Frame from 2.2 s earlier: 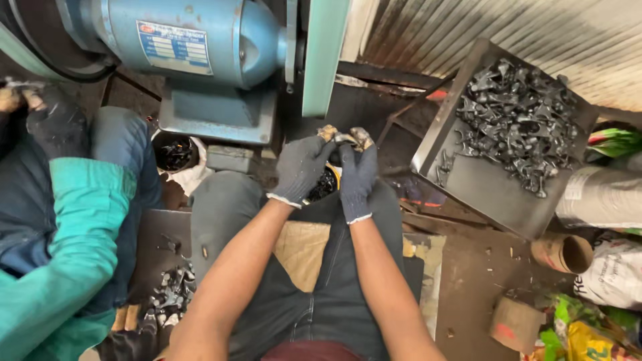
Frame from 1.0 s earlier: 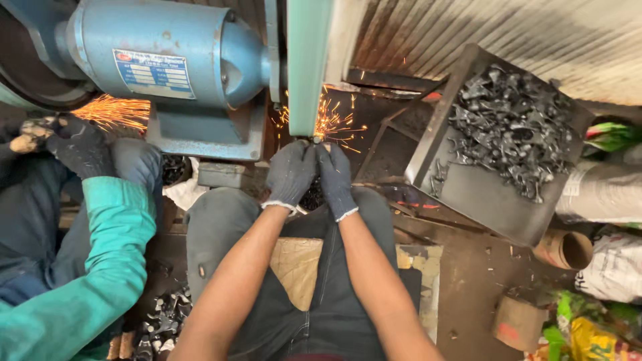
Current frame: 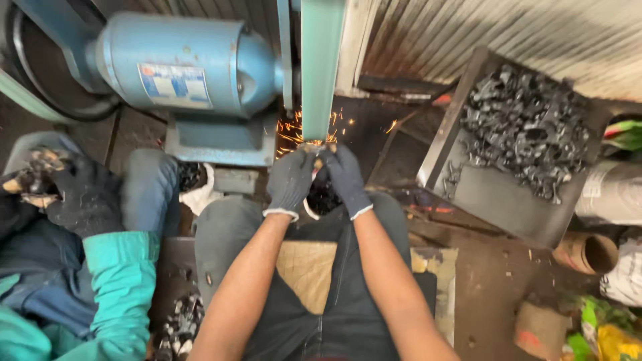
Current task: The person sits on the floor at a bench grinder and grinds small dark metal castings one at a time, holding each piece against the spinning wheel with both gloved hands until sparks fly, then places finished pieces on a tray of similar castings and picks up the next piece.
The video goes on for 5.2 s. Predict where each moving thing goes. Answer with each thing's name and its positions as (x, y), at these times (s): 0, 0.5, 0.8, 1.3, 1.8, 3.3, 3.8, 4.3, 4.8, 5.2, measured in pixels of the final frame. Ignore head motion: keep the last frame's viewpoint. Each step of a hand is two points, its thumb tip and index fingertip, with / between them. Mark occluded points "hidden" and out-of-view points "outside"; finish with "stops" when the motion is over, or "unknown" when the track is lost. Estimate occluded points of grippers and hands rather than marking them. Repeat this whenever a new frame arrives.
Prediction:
small dark metal casting: (318, 148) (327, 149) (325, 160) (321, 175) (318, 147) (321, 148) (338, 147) (386, 148) hidden hidden
small dark metal casting: hidden hidden hidden hidden hidden hidden hidden hidden (428, 159) (326, 164)
left hand: (312, 156)/(306, 161) (323, 150)/(320, 158) (319, 158)/(312, 161) (314, 177)/(318, 186) (311, 150)/(316, 155) (312, 156)/(313, 156) (321, 159)/(322, 164) (321, 174)/(318, 169) (355, 185)/(355, 176) (318, 176)/(309, 169)
right hand: (325, 155)/(322, 156) (336, 147)/(332, 148) (324, 172)/(334, 149) (319, 196)/(315, 165) (318, 152)/(313, 148) (314, 161)/(309, 149) (336, 147)/(342, 134) (379, 158)/(386, 147) (432, 156)/(446, 143) (330, 175)/(330, 170)

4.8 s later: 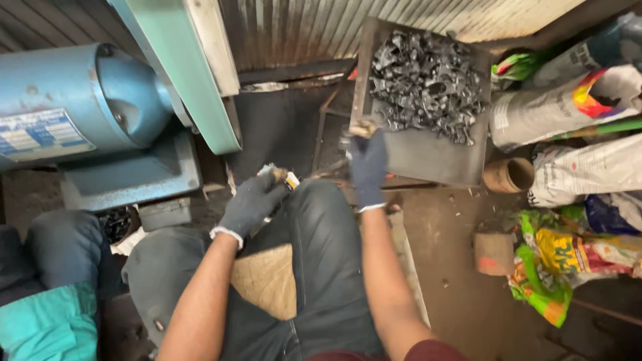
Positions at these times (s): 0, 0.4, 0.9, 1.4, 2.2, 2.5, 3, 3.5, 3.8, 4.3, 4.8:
small dark metal casting: (349, 142) (251, 177) (220, 163) (270, 151) (233, 159) (251, 156) (247, 164) (227, 161) (241, 156) (257, 153) (244, 183)
left hand: (286, 188)/(285, 179) (246, 191)/(235, 187) (210, 166)/(211, 177) (257, 156)/(253, 151) (226, 161)/(233, 171) (242, 158)/(242, 170) (237, 177)/(234, 173) (232, 168)/(227, 170) (237, 163)/(234, 169) (254, 157)/(251, 164) (240, 181)/(247, 185)
right hand: (352, 138)/(360, 123) (257, 186)/(257, 181) (227, 167)/(223, 165) (272, 157)/(268, 150) (242, 162)/(241, 163) (256, 162)/(254, 165) (255, 166)/(250, 167) (239, 162)/(239, 165) (251, 156)/(248, 160) (265, 150)/(262, 153) (246, 197)/(237, 171)

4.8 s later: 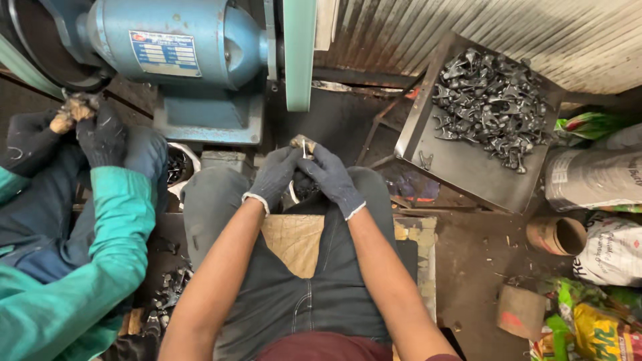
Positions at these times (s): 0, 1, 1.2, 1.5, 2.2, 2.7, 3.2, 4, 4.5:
small dark metal casting: (304, 149) (306, 138) (299, 129) (302, 137) (305, 133) (320, 121) (379, 128) hidden hidden
small dark metal casting: hidden hidden hidden hidden hidden hidden hidden (311, 154) (295, 138)
left hand: (303, 144)/(306, 151) (300, 141)/(297, 145) (292, 131)/(286, 144) (298, 133)/(294, 144) (295, 136)/(296, 141) (305, 131)/(307, 136) (305, 144)/(300, 145) (307, 159)/(300, 147) (291, 140)/(281, 140)
right hand: (302, 162)/(300, 139) (304, 148)/(301, 132) (296, 134)/(293, 125) (300, 150)/(297, 129) (300, 144)/(296, 135) (317, 123)/(321, 114) (371, 135)/(378, 126) (313, 158)/(313, 145) (300, 146)/(297, 147)

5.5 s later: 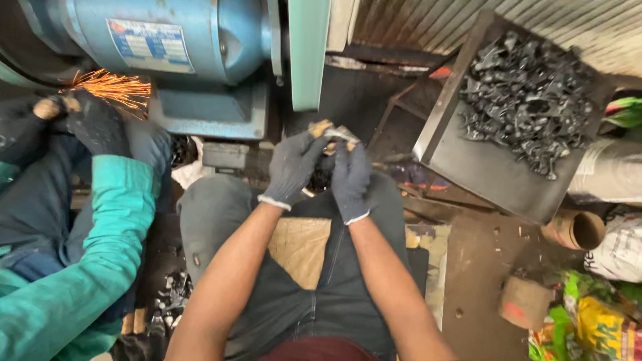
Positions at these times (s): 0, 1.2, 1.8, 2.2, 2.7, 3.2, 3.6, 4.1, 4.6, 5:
small dark metal casting: (340, 134) (313, 122) (321, 122) (318, 130) (303, 128) (316, 123) (331, 120) (320, 144) (315, 148) (307, 128)
left hand: (324, 138)/(321, 139) (307, 126)/(311, 133) (317, 123)/(311, 134) (310, 144)/(304, 137) (299, 129)/(294, 136) (312, 127)/(306, 138) (322, 123)/(320, 130) (305, 141)/(301, 144) (308, 147)/(317, 152) (302, 137)/(303, 145)
right hand: (339, 145)/(338, 138) (319, 129)/(319, 130) (325, 130)/(322, 132) (322, 135)/(317, 132) (313, 133)/(311, 134) (326, 126)/(322, 126) (336, 121)/(331, 120) (313, 162)/(321, 136) (312, 169)/(307, 137) (306, 137)/(302, 132)

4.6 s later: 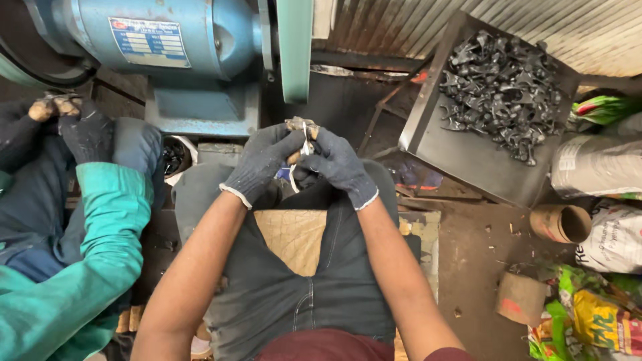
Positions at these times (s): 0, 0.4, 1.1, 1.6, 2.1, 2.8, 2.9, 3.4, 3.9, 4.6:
small dark metal casting: (305, 139) (297, 126) (299, 122) (305, 140) (301, 120) (319, 106) (320, 104) (464, 64) hidden hidden
left hand: (298, 137)/(307, 143) (293, 135)/(294, 143) (292, 124)/(286, 137) (299, 135)/(301, 145) (299, 127)/(298, 127) (308, 122)/(315, 127) (308, 128)/(311, 125) (341, 195)/(346, 186) (343, 197)/(348, 180) (348, 179)/(345, 171)
right hand: (303, 160)/(298, 130) (297, 134)/(294, 130) (295, 136)/(290, 124) (302, 154)/(297, 131) (297, 129)/(293, 118) (321, 102)/(321, 92) (322, 104)/(322, 91) (443, 90)/(459, 73) (430, 143)/(441, 128) (439, 135)/(447, 128)

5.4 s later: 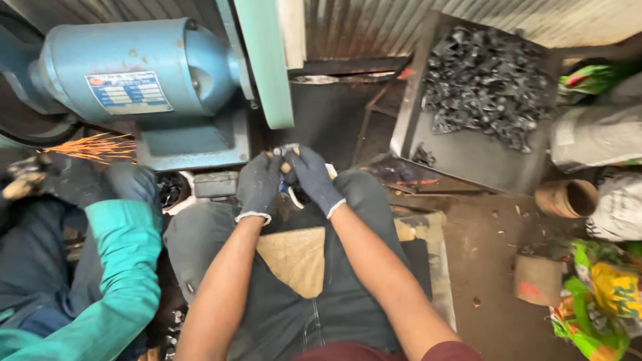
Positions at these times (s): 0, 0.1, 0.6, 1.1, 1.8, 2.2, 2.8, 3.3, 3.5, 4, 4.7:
small dark metal casting: (284, 151) (277, 138) (320, 134) (285, 140) (291, 140) (287, 142) (297, 141) (280, 146) (279, 141) (293, 136) (296, 157)
left hand: (279, 149)/(269, 159) (267, 148)/(263, 162) (305, 140)/(307, 145) (285, 138)/(281, 148) (288, 142)/(290, 146) (280, 143)/(281, 153) (292, 153)/(286, 154) (278, 148)/(275, 154) (278, 145)/(274, 154) (290, 144)/(288, 152) (282, 156)/(279, 150)
right hand: (286, 149)/(280, 147) (277, 145)/(272, 147) (322, 142)/(319, 137) (297, 142)/(292, 138) (298, 146)/(298, 144) (294, 148)/(292, 150) (304, 144)/(300, 142) (293, 147)/(291, 146) (291, 139)/(290, 142) (304, 134)/(301, 137) (293, 173)/(298, 142)

